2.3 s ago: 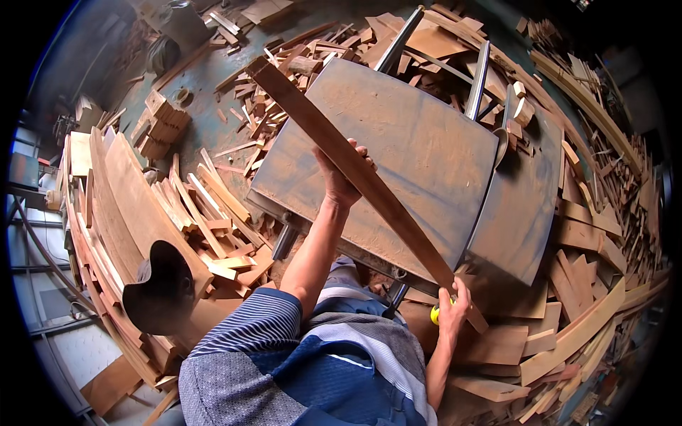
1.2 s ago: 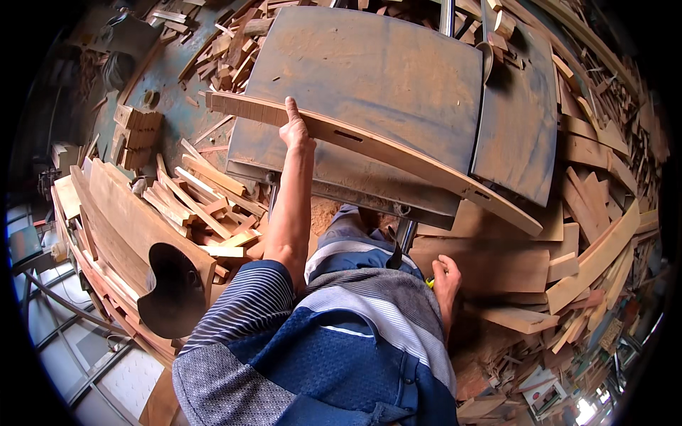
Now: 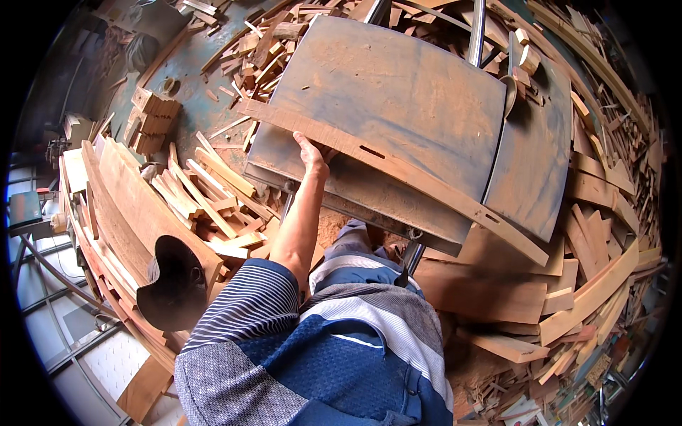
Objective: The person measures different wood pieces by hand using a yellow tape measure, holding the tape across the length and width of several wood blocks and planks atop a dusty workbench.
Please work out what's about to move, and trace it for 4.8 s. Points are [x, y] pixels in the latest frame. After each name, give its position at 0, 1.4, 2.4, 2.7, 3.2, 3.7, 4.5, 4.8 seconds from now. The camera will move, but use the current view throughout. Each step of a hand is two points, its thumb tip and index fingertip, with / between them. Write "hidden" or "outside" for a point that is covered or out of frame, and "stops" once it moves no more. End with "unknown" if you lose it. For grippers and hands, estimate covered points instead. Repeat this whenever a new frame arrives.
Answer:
long slotted wooden plank: [405, 171] [403, 188] [400, 197] [402, 198] [402, 204] [405, 203] [408, 188] [466, 179]
yellow tape measure: hidden [417, 306] [464, 282] [480, 272] [462, 284] [457, 296] [449, 301] [487, 278]
left hand: [294, 132]/[315, 130] [272, 138]/[303, 129] [259, 134]/[301, 126] [257, 136]/[299, 128] [256, 139]/[298, 131] [255, 135]/[299, 128] [263, 98]/[311, 89] [338, 46]/[445, 55]
right hand: [420, 298]/[421, 299] [428, 287]/[430, 285] [428, 300]/[428, 297] [498, 257]/[493, 258] [470, 267]/[470, 267] [453, 289]/[461, 289] [462, 289]/[474, 280] [480, 268]/[502, 254]

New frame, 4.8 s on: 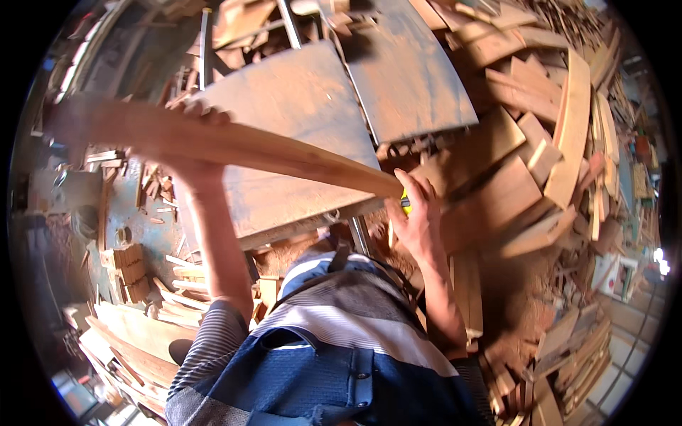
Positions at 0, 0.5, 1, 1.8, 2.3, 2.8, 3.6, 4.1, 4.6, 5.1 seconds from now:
long slotted wooden plank: [272, 152] [495, 34] [618, 191] [588, 206] [376, 180] [334, 191] [339, 204] [332, 176] [316, 114] [313, 90]
yellow tape measure: [406, 203] [441, 175] [589, 239] [646, 284] [460, 197] [442, 208] [469, 168] [463, 143] [444, 88] [438, 68]
sliding metal saw table: [282, 128] [282, 128] [282, 128] [282, 128] [282, 128] [282, 128] [282, 128] [275, 115] [262, 70] [259, 54]
left hand: [134, 158]/[183, 100] [483, 28]/[491, 67] [468, 223]/[472, 167] [580, 217]/[586, 189] [335, 203]/[326, 182] [290, 226]/[279, 195] [337, 220]/[320, 198] [328, 193]/[313, 170] [310, 132]/[298, 112] [304, 108]/[298, 89]
right hand: [392, 200]/[401, 172] [416, 165]/[440, 147] [611, 212]/[609, 188] unknown

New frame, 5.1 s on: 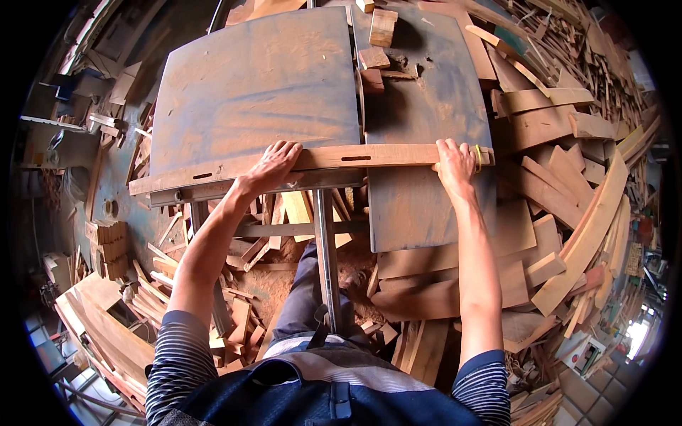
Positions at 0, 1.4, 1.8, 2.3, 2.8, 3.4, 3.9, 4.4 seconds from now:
long slotted wooden plank: [317, 158] [313, 108] [241, 104] [230, 179] [235, 247] [257, 262] stops
yellow tape measure: [476, 161] [468, 115] [470, 131] [447, 251] [406, 355] [395, 353] stops
grooved wooden block: hidden hidden [409, 124] [456, 247] [418, 314] [406, 309] [408, 297] [406, 305]
sliding metal saw table: [256, 96] [260, 56] [249, 53] [231, 133] [232, 188] [252, 196] stops
left hand: [302, 174]/[300, 146] [304, 124]/[294, 100] [308, 109]/[295, 89] [318, 187]/[304, 161] [317, 250]/[303, 223] [281, 272]/[267, 251] [263, 244]/[254, 224] [265, 270]/[268, 244]
right hand: [440, 159]/[441, 146] [430, 124]/[433, 106] [436, 144]/[442, 126] [448, 268]/[461, 263] [404, 332]/[413, 340] [390, 329]/[405, 338] [393, 319]/[409, 320] [390, 328]/[411, 339]

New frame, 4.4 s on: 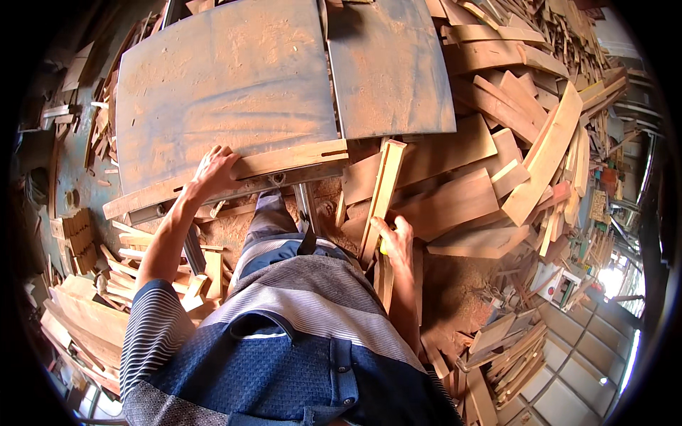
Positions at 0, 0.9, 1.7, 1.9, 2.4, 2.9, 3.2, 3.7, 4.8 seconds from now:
long slotted wooden plank: [226, 171] [189, 129] [181, 114] stops
yellow tape measure: [384, 246] [395, 248] [374, 208] [380, 200] [398, 155] [393, 142] [384, 135] [380, 132] [370, 136]
grooved wooden block: [384, 194] [414, 199] [399, 163] [402, 139] [323, 136] [323, 148] [317, 155] [317, 157] [306, 159]
left hand: [236, 183]/[236, 156] [192, 141]/[204, 112] [319, 218]/[317, 176] [335, 217]/[329, 167] [260, 175]/[255, 165] [316, 206]/[319, 196] [332, 166]/[331, 150] [327, 164]/[327, 148] [320, 170]/[313, 147]
right hand: [372, 218]/[395, 232] [396, 221]/[397, 214] [391, 184]/[384, 185] [383, 171]/[376, 159] [346, 156]/[354, 134] [352, 157]/[349, 135] [354, 157]/[345, 136] [351, 158]/[342, 137] [337, 154]/[331, 138]

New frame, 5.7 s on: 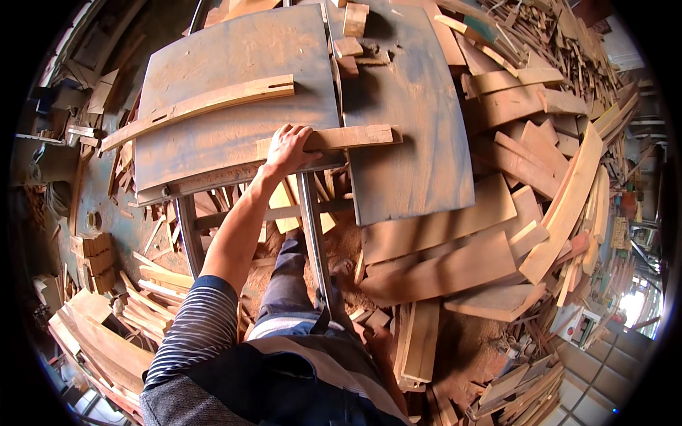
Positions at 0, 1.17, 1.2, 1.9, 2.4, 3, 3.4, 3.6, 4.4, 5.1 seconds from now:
yellow tape measure: hidden [425, 103] [421, 102] [433, 296] [360, 263] [399, 331] [371, 333] [357, 341] [378, 344] [374, 347]
grooved wooden block: [314, 141] [312, 171] [312, 176] [312, 189] [324, 202] [258, 212] [318, 239] [336, 249] [394, 267] [410, 284]
short wooden end piece with tenon: hidden [375, 93] [373, 93] [443, 255] [275, 143] hidden hidden hidden hidden hidden
sliding metal saw table: [237, 98] [239, 111] [238, 114] [242, 132] [236, 133] [241, 149] stops
left hand: [318, 155]/[310, 129] [328, 181]/[318, 159] [328, 186]/[317, 164] [326, 200]/[315, 175] [325, 225]/[321, 199] [252, 205]/[269, 187] [299, 209]/[334, 216] [320, 224]/[352, 226] [387, 215]/[417, 243] [417, 238]/[439, 260]
right hand: [366, 332]/[373, 333] [393, 110]/[393, 82] [389, 111]/[390, 83] [436, 267]/[433, 267] [337, 250]/[363, 197] [396, 309]/[395, 298] [377, 312]/[364, 296] [361, 321]/[344, 303] [374, 327]/[381, 308] [382, 329]/[382, 313]

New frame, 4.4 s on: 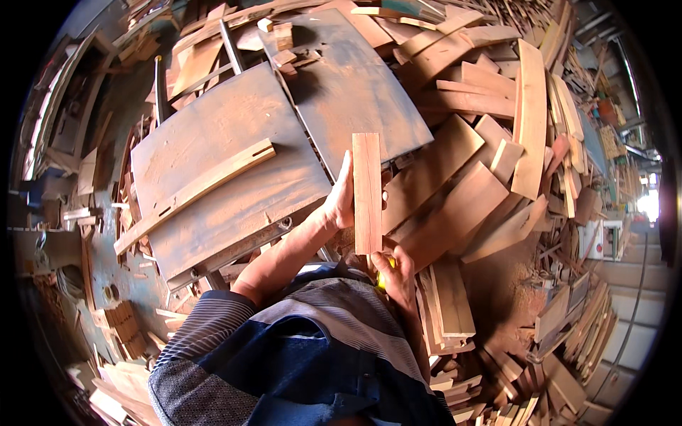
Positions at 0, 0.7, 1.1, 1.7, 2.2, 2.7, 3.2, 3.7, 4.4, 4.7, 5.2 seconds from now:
yellow tape measure: [386, 274] [385, 280] [387, 280] [386, 283] [387, 283] [395, 279] [391, 291] [402, 282] [448, 265] [472, 285] [465, 288]
grooved wooden block: [368, 193] [389, 204] [388, 203] [388, 203] [392, 203] [393, 203] [382, 203] [381, 227] [387, 234] stops
left hand: [343, 151]/[378, 166] [375, 160]/[405, 175] [374, 166]/[402, 175] [390, 185]/[399, 181] [376, 172]/[403, 174] [382, 180]/[399, 174] [372, 176]/[401, 188] [374, 203]/[395, 217] [384, 221]/[396, 224] [375, 213]/[392, 227] [378, 216]/[394, 229]
right hand: [373, 255]/[376, 241] [382, 256]/[380, 247] [388, 253]/[385, 243] [401, 254]/[375, 256] [402, 253]/[379, 252] [410, 250]/[390, 251] [392, 267]/[386, 254] [397, 282]/[404, 266] [433, 270]/[444, 246] [460, 286]/[470, 270] [454, 285]/[465, 273]

